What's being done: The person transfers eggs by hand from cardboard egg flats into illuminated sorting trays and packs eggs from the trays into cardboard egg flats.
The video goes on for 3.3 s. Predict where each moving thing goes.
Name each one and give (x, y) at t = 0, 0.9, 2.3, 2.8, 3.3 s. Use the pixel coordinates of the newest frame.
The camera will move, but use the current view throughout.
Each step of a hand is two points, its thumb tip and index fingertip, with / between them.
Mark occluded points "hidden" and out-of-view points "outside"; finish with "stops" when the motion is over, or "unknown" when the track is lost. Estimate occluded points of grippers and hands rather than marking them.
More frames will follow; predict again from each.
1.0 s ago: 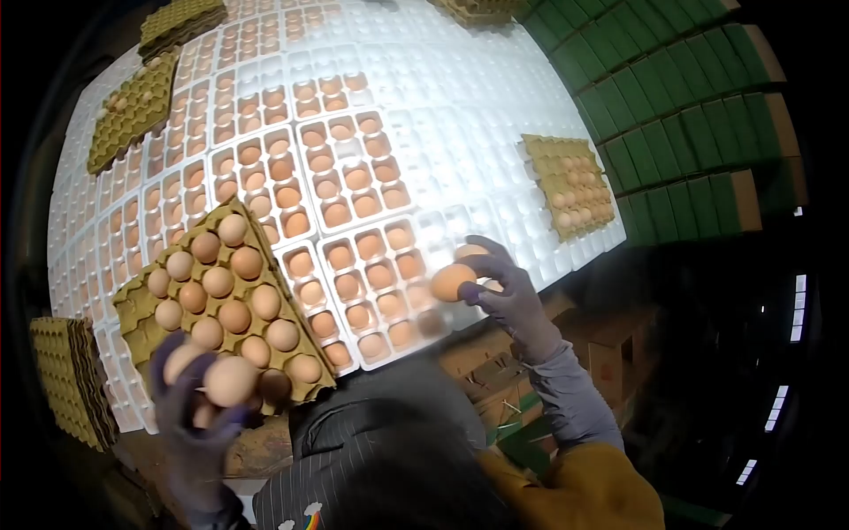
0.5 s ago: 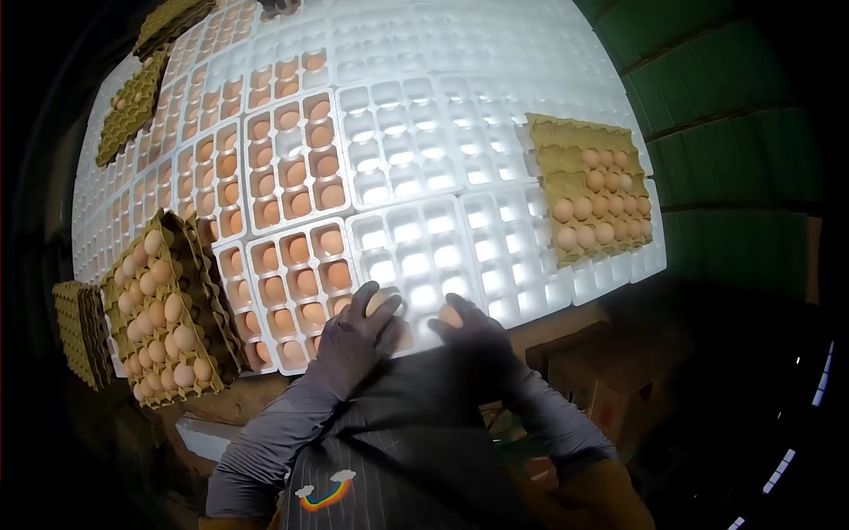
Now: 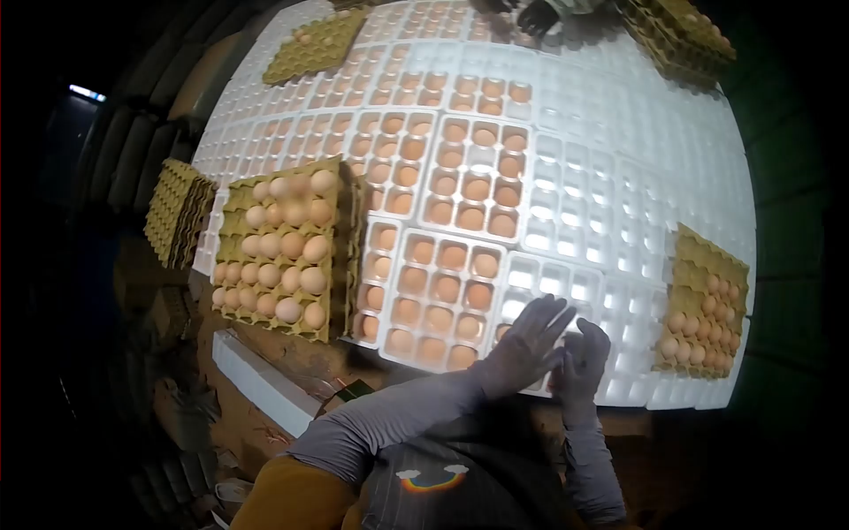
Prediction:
handful of brown eggs: (267, 196) (243, 182) (375, 263) (524, 279) hidden
handful of brown eggs: (320, 196) (299, 164) (571, 315) (558, 312) (580, 284)
left hand: (558, 348)/(570, 309) (234, 182)/(245, 163) (368, 281)/(380, 250) (530, 296)/(540, 274) (570, 284)/(577, 246)
right hand: (567, 346)/(578, 325) (270, 156)/(287, 154) (586, 308)/(588, 291) (550, 329)/(545, 306) (577, 284)/(585, 254)

